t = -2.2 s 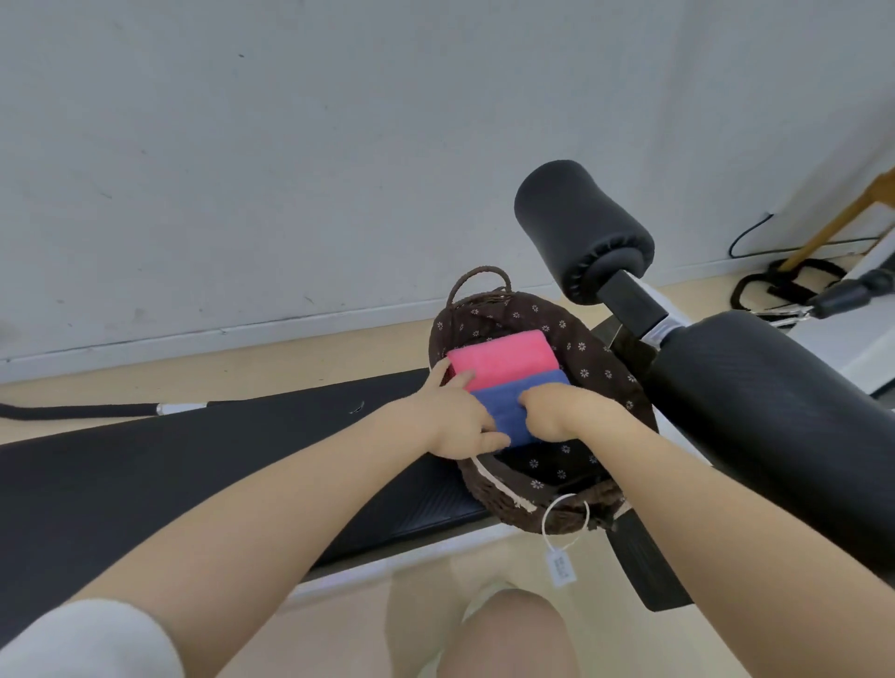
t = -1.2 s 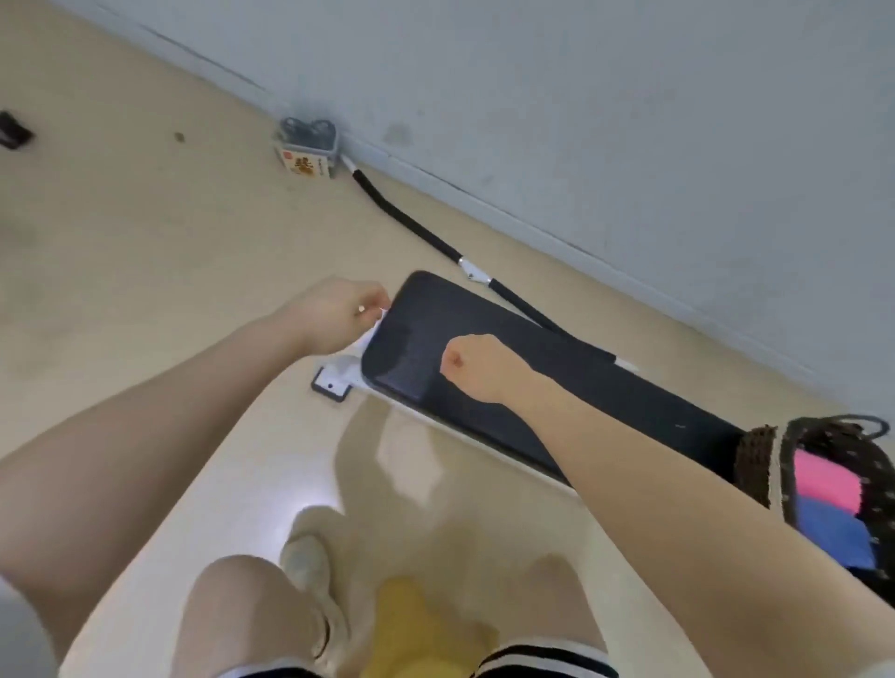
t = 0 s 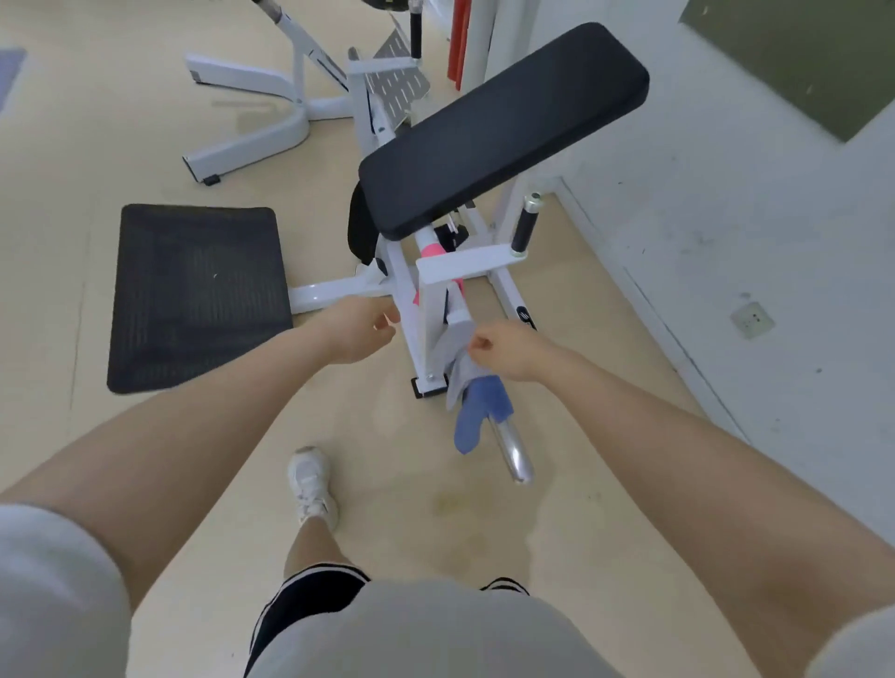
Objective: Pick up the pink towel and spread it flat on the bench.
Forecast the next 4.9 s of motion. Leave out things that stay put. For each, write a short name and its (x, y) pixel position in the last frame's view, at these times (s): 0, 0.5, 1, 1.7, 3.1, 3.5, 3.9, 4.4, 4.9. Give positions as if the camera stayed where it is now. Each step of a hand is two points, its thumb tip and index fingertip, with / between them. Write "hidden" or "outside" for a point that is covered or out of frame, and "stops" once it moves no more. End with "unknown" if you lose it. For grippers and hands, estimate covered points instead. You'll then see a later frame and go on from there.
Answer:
pink towel: (434, 257) (434, 257) (427, 263) (420, 202) outside outside hidden hidden hidden
left hand: (390, 323)/(398, 314) (367, 182)/(377, 183) (400, 214)/(406, 217) (408, 178)/(420, 183) outside unknown
right hand: (484, 349)/(491, 368) (422, 200)/(417, 198) (437, 245)/(437, 238) (427, 188)/(434, 197) outside unknown

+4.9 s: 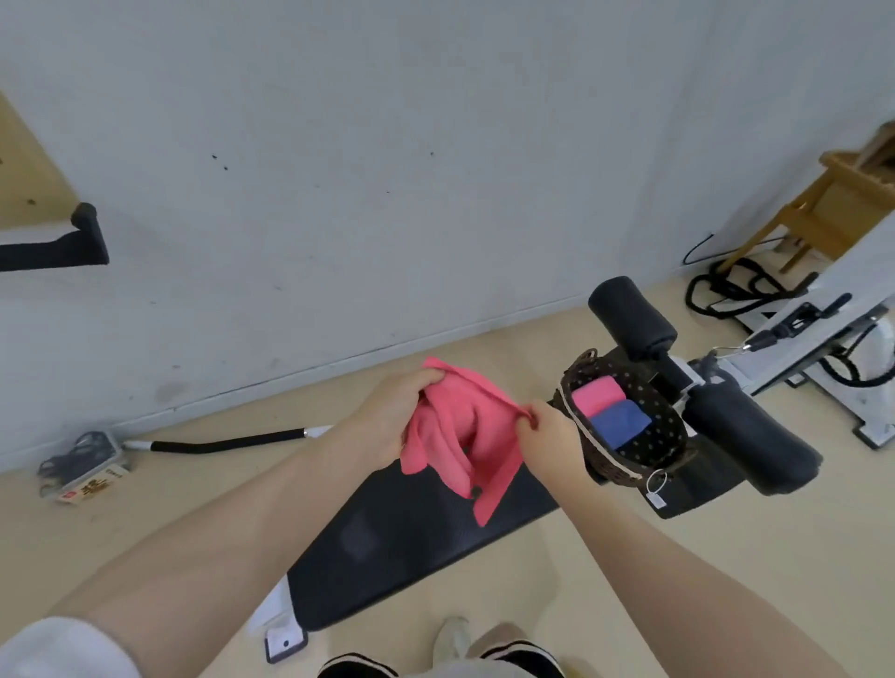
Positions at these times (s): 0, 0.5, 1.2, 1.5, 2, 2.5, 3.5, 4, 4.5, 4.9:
pink towel: (466, 433) (448, 455) (459, 464) (471, 498) (475, 519) (452, 494) (417, 553) (406, 521) (400, 548) (436, 538)
left hand: (441, 373)/(452, 383) (400, 426)/(398, 407) (391, 483)/(397, 495) (401, 533)/(411, 549) (421, 569)/(411, 564) (361, 568)/(358, 568) (343, 582)/(326, 586) (310, 609)/(297, 590) (489, 518)/(490, 496) (527, 519)/(503, 485)
right hand: (527, 420)/(515, 429) (535, 359)/(519, 367) (517, 427)/(512, 433) (538, 478)/(544, 488) (521, 504)/(515, 499) (361, 528)/(332, 522) (336, 505)/(324, 504) (318, 542)/(299, 520) (523, 487)/(527, 480) (562, 505)/(561, 502)

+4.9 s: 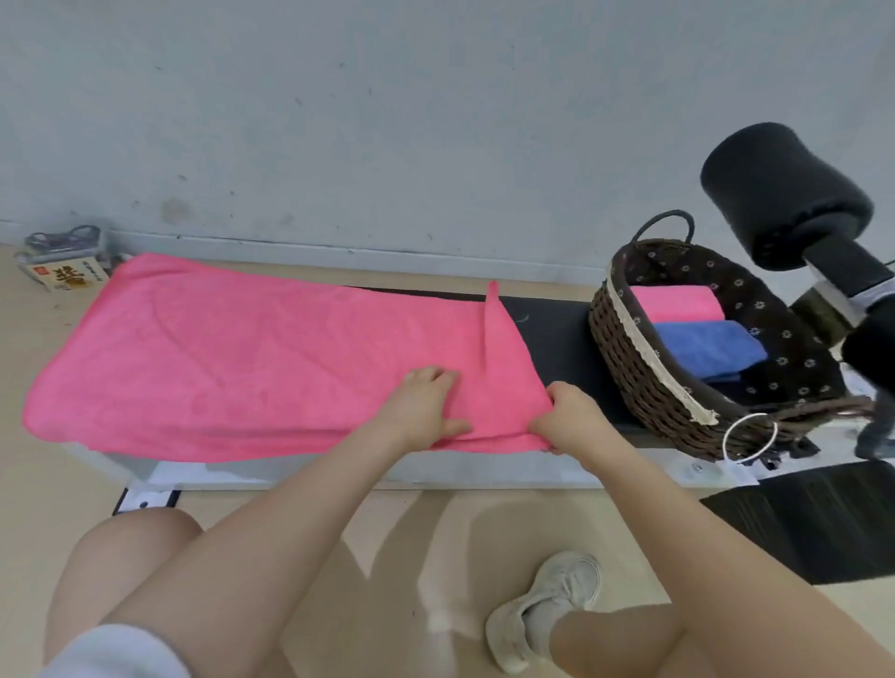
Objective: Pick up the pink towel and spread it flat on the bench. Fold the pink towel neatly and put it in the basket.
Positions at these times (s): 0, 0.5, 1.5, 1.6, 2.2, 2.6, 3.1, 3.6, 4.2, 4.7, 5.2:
pink towel: (294, 363) (315, 365) (325, 360) (325, 360) (330, 367) (332, 368) (270, 355) (252, 348) stops
left hand: (470, 423)/(455, 364) (465, 336)/(461, 309) (427, 354)/(409, 315) (431, 358)/(411, 315) (502, 437)/(510, 387) (494, 460)/(517, 417) (268, 401)/(295, 385) (84, 431)/(86, 419) (117, 389)/(114, 376) (143, 388)/(164, 379) (137, 386)/(147, 398)
right hand: (541, 423)/(540, 417) (534, 324)/(543, 324) (439, 351)/(446, 317) (465, 358)/(477, 326) (578, 423)/(582, 439) (565, 425)/(559, 428) (306, 340)/(299, 328) (166, 398)/(162, 391) (129, 402)/(101, 395) (144, 397)/(120, 395) (153, 395)/(144, 391)

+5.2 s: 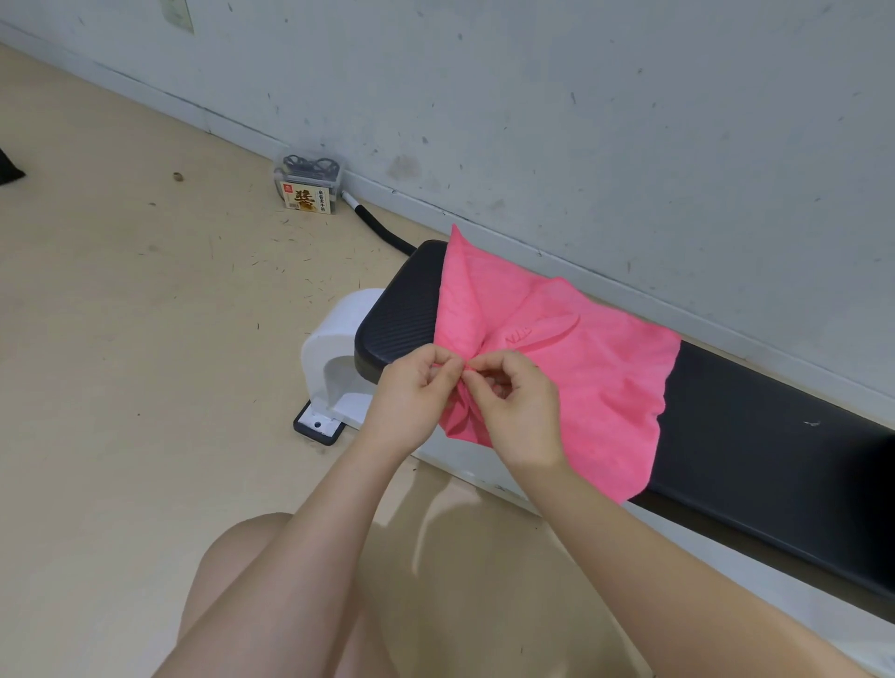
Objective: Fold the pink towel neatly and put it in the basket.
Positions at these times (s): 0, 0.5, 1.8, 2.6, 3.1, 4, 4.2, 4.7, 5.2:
pink towel: (559, 363) (570, 362) outside outside outside (768, 418) (761, 446) (822, 520) (746, 476)
left hand: (460, 358)/(466, 374) (483, 366)/(481, 374) outside outside (818, 208)/(842, 236) (616, 382)/(617, 391) (629, 419)/(613, 429) (661, 471)/(651, 501) (647, 380)/(672, 397)
right hand: (467, 371)/(463, 365) (490, 413)/(496, 381) outside outside outside outside/(885, 503) (881, 572)/(853, 552) outside (883, 489)/(874, 492)

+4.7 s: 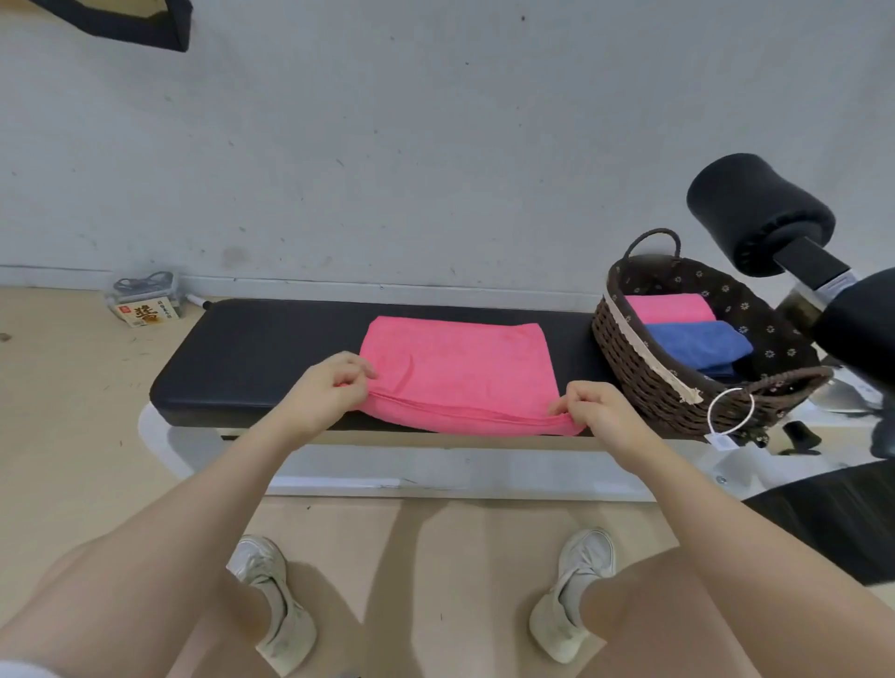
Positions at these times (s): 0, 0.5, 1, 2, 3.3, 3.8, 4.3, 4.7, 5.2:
pink towel: (463, 375) (459, 376) (464, 377) (463, 365) (487, 359) (436, 358) (435, 361) (467, 364) (446, 358)
left hand: (365, 388)/(355, 408) (370, 337)/(382, 341) (377, 318)/(374, 333) (441, 370)/(438, 334) (512, 377)/(502, 335) (378, 350)/(397, 348) (408, 357)/(408, 332) (465, 397)/(465, 346) (427, 324)/(440, 320)
right hand: (572, 416)/(581, 420) (554, 349)/(545, 352) (547, 334)/(542, 343) (435, 356)/(439, 333) (543, 323)/(533, 323) (424, 343)/(421, 337) (462, 338)/(478, 318) (488, 365)/(500, 351) (467, 356)/(453, 335)

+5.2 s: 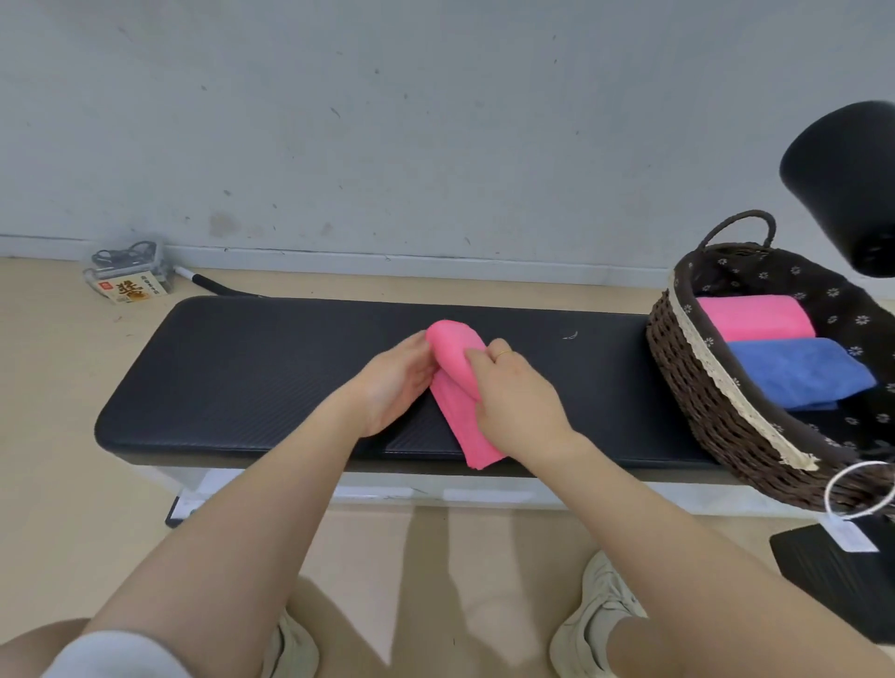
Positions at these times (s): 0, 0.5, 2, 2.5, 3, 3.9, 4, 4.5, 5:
pink towel: (464, 391) (459, 400) outside outside outside outside outside hidden hidden
left hand: (441, 343)/(456, 333) (428, 359)/(433, 309) (835, 393)/(809, 359) (783, 424)/(753, 397) (863, 450)/(827, 451) (713, 410)/(722, 362) (603, 381)/(620, 327) (178, 345)/(201, 323) unknown
right hand: (492, 389)/(474, 358) (459, 417)/(493, 381) outside (844, 416)/(859, 396) (857, 405)/(853, 420) (768, 326)/(813, 364) (665, 327)/(701, 364) (283, 354)/(304, 371) outside

